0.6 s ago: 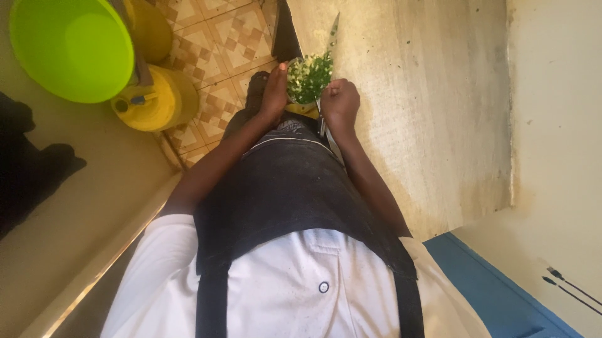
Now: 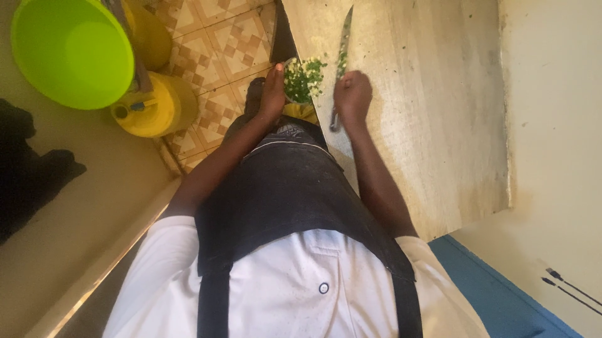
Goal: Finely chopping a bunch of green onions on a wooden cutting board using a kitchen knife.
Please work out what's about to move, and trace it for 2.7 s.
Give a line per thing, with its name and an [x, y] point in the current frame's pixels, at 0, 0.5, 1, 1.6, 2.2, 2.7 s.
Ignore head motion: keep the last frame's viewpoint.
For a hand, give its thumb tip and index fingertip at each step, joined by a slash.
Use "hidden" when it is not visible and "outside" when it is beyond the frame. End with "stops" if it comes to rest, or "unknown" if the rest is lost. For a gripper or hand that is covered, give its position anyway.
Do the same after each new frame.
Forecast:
kitchen knife: [341, 68] [316, 65] [313, 69] [310, 91] [308, 88] [322, 54]
small clear bowl: [302, 83] [301, 83] [296, 84] [299, 99] [284, 98] [316, 65]
chopped green onions: [303, 79] [304, 78] [295, 83] [299, 96] [283, 97] [315, 62]
left hand: [282, 60]/[283, 59] [282, 62]/[282, 60] [278, 64]/[280, 60] [282, 81]/[282, 80] [264, 84]/[259, 83] [290, 43]/[293, 39]
right hand: [340, 82]/[340, 87] [328, 81]/[327, 79] [318, 84]/[320, 86] [315, 107]/[316, 110] [315, 97]/[312, 94] [331, 92]/[328, 75]

